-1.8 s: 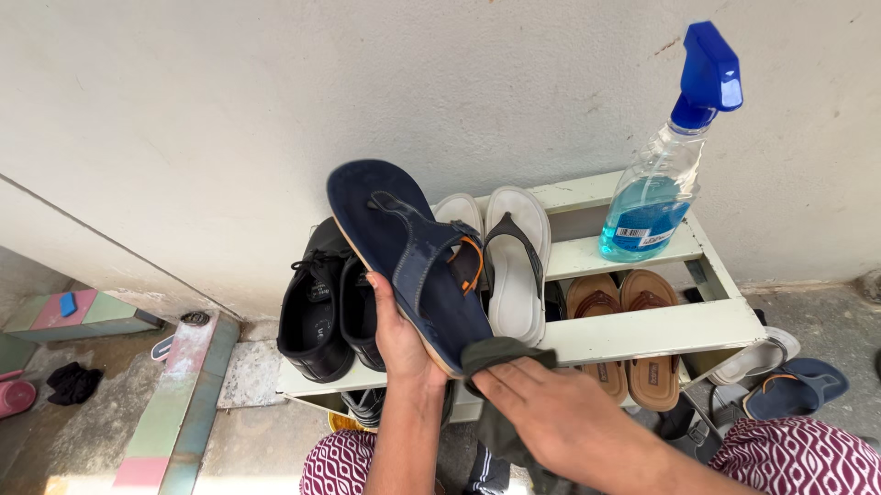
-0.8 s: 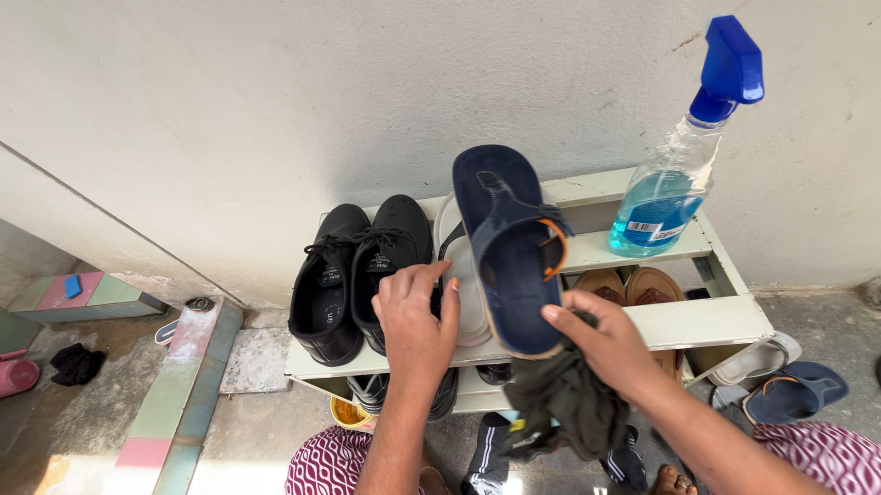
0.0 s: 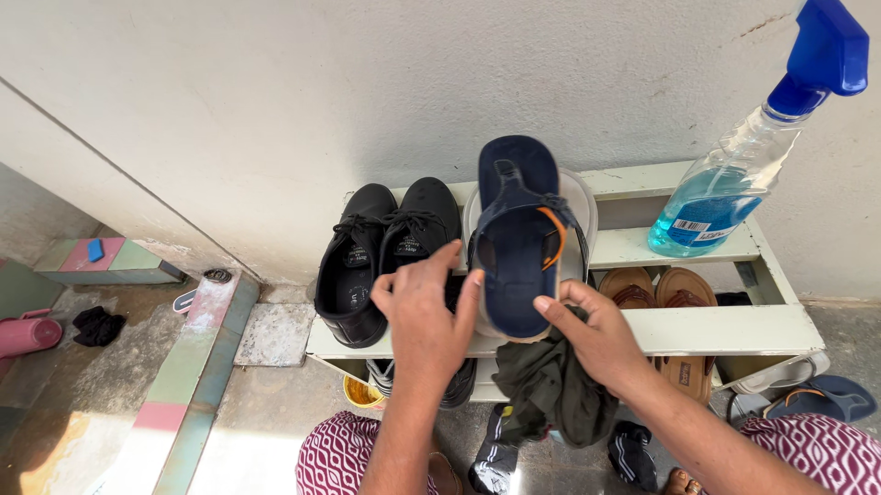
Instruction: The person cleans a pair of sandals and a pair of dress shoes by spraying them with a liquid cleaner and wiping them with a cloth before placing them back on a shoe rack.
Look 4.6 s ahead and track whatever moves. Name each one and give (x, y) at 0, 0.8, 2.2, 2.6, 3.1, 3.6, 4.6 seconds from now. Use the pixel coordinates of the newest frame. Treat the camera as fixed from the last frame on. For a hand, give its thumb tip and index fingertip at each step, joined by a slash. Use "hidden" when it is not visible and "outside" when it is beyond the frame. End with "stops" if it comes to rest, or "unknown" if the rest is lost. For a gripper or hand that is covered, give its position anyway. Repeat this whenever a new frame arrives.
navy sandal with orange trim: (519, 237) (472, 250) hidden hidden hidden (461, 260) (461, 260)
navy sandal with orange trim: (823, 403) (823, 403) (823, 403) (823, 403) (828, 436) (800, 446) (523, 170)
dark green cloth: (553, 389) (599, 397) outside outside outside outside outside
left hand: (478, 277)/(454, 247) (456, 281)/(435, 250) (734, 440)/(714, 412) (744, 430)/(734, 415) (791, 460)/(778, 449) (632, 447)/(651, 426) (543, 261)/(533, 223)
right hand: (541, 302)/(540, 317) (571, 327)/(569, 334) outside outside outside outside (713, 179)/(798, 81)

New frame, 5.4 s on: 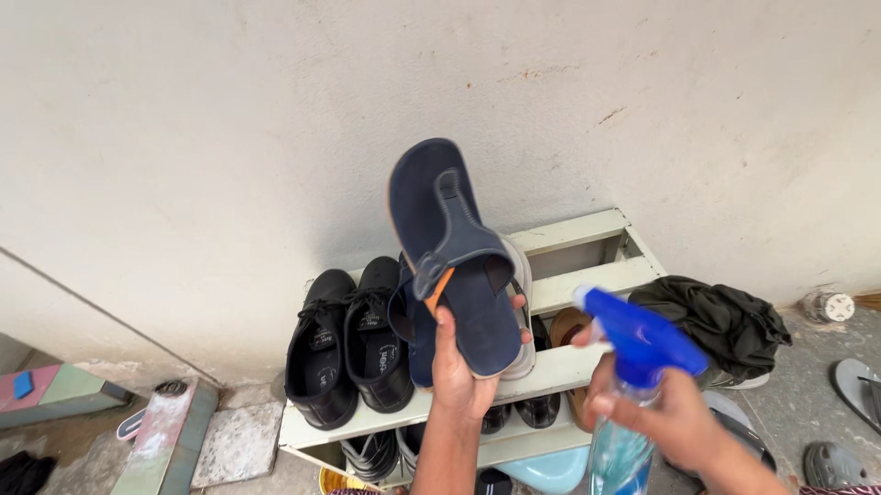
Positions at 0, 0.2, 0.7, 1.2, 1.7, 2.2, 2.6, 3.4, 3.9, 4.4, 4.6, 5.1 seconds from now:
navy sandal with orange trim: (454, 256) (461, 261) (455, 263) (491, 269) (517, 297) (457, 159) (452, 143) (411, 164) (451, 204) (461, 232) (458, 235) (475, 251)
spray bottle of blue cleaner: (629, 419) (615, 435) (626, 466) (683, 451) (693, 420) (646, 233) (651, 225) (583, 144) (579, 189) (607, 214) (612, 219) (612, 190)
left hand: (432, 311)/(481, 278) (439, 309)/(495, 281) (408, 316)/(481, 278) (435, 319)/(517, 299) (445, 334)/(540, 331) (403, 196)/(470, 199) (400, 175)/(462, 178) (375, 197)/(432, 183) (407, 240)/(474, 225) (416, 271)/(478, 249) (426, 268)/(476, 252) (434, 301)/(476, 276)
right hand: (596, 399)/(588, 337) (578, 427)/(580, 365) (596, 485)/(581, 419) (644, 454)/(645, 385) (660, 406)/(660, 343) (591, 191)/(580, 151) (589, 188)/(570, 132) (551, 106)/(580, 67) (552, 149)/(586, 114) (563, 203)/(604, 136) (564, 218)/(606, 140) (631, 303)/(658, 258)

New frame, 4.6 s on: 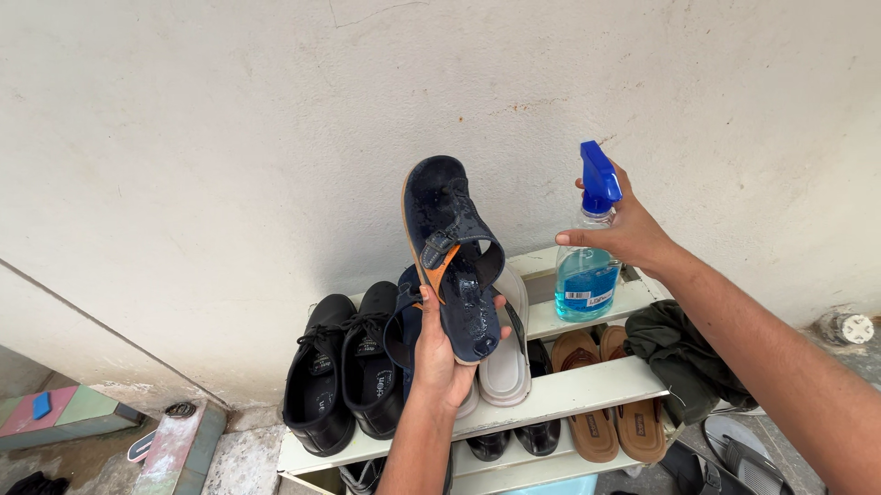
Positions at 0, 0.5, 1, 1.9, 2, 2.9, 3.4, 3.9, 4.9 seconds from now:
navy sandal with orange trim: (453, 257) (468, 273) (477, 312) (415, 318) (419, 318) (433, 309) (467, 305) (443, 331) (499, 350)
dark green cloth: (677, 357) (677, 357) (600, 262) (469, 269) (500, 291) (523, 418) (528, 404) (513, 389) (553, 353)
spray bottle of blue cleaner: (589, 243) (578, 219) stops
left hand: (422, 289)/(472, 273) (430, 320)/(471, 296) (431, 352)/(490, 338) (386, 371)/(446, 339) (398, 364)/(445, 333) (429, 389)/(438, 337) (445, 371)/(469, 339) (449, 414)/(412, 341) (478, 413)/(456, 335)
right hand: (558, 240)/(599, 164) (628, 323)/(655, 278) (597, 274)/(620, 228) (452, 250)/(424, 228) (483, 272)/(459, 246) (487, 376)/(488, 354) (501, 371)/(500, 342) (517, 381)/(503, 342) (547, 338)/(544, 311)

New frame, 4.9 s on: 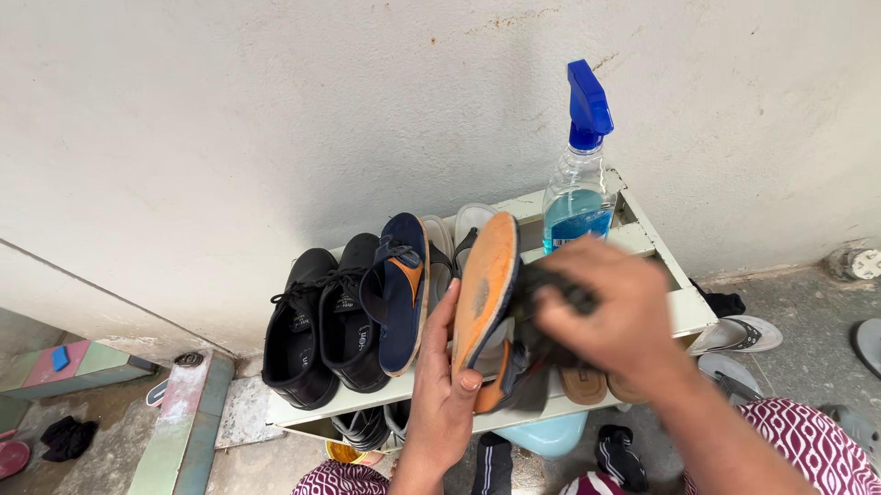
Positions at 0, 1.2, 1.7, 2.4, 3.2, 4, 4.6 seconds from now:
dark green cloth: (548, 316) (647, 215) (691, 192) (666, 179) (664, 237) (618, 210) (618, 222)
spray bottle of blue cleaner: (580, 176) (561, 185) (641, 183) (617, 184) (576, 206) (563, 119) (563, 130)
left hand: (465, 376)/(449, 291) (450, 336)/(488, 290) (436, 335)/(490, 298) (442, 340)/(489, 285) (444, 340)/(490, 293) (428, 341)/(487, 295) (419, 335)/(484, 299)
right hand: (545, 296)/(543, 267) (547, 152)/(608, 129) (672, 149)/(680, 135) (664, 139)/(634, 123) (584, 225)/(611, 189) (546, 148)/(613, 115) (566, 173)/(618, 120)

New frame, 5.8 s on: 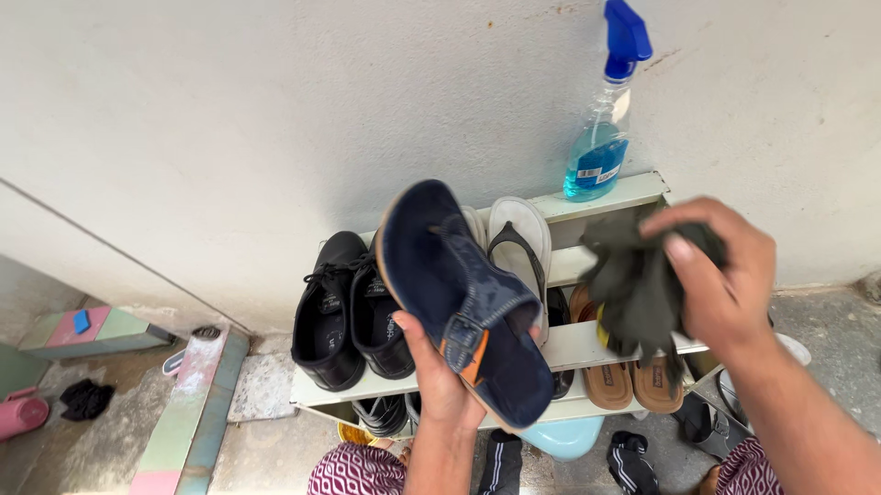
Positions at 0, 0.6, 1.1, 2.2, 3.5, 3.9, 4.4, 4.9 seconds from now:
navy sandal with orange trim: (464, 302) (435, 296) (530, 338) (568, 344) (485, 314) (494, 309) (480, 301) (419, 288)
dark green cloth: (640, 279) (559, 389) (628, 384) (638, 344) (663, 316) (628, 349) (604, 350) (584, 332)
left hand: (399, 314)/(497, 279) (369, 329)/(443, 271) (469, 316)/(532, 319) (537, 339)/(557, 310) (434, 316)/(495, 290) (443, 315)/(507, 294) (427, 314)/(501, 295) (365, 334)/(415, 280)
right hand: (672, 244)/(654, 227) (540, 426)/(516, 401) (589, 368)/(581, 357) (621, 286)/(595, 273) (636, 319)/(621, 301) (546, 365)/(534, 342) (530, 369)/(500, 333) (546, 387)/(510, 368)

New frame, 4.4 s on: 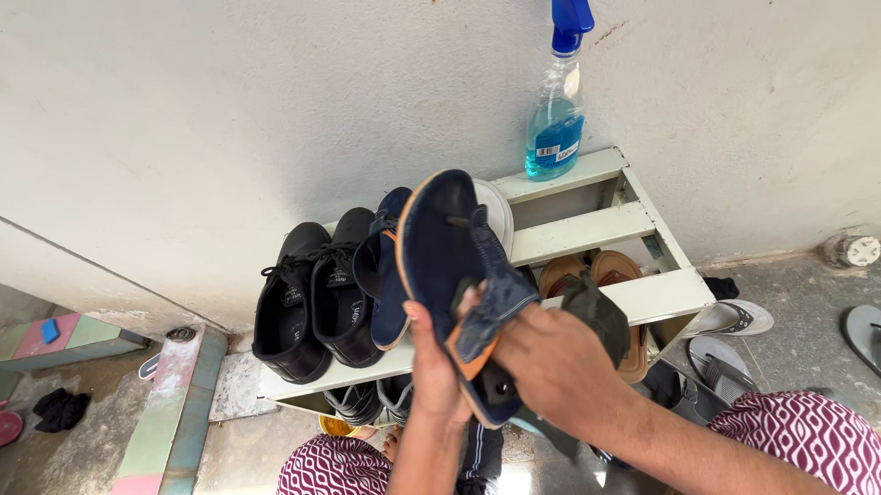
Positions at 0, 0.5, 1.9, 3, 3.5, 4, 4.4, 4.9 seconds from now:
navy sandal with orange trim: (461, 292) (398, 281) (428, 289) (432, 290) (438, 295) (444, 295) (541, 358) (554, 367)
dark green cloth: (585, 337) (562, 319) (565, 351) (581, 388) (589, 408) (571, 350) (604, 323) (669, 303)
left hand: (408, 307)/(482, 285) (343, 330)/(394, 273) (372, 315)/(421, 272) (386, 334)/(429, 286) (449, 334)/(443, 301) (440, 333)/(432, 286) (531, 375)/(535, 317) (537, 380)/(537, 314)
right hand: (512, 359)/(480, 323) (527, 377)/(489, 359) (537, 400)/(526, 380) (560, 367)/(538, 341) (577, 352)/(550, 331) (569, 340)/(551, 319) (565, 362)/(535, 347) (633, 276)/(615, 260)

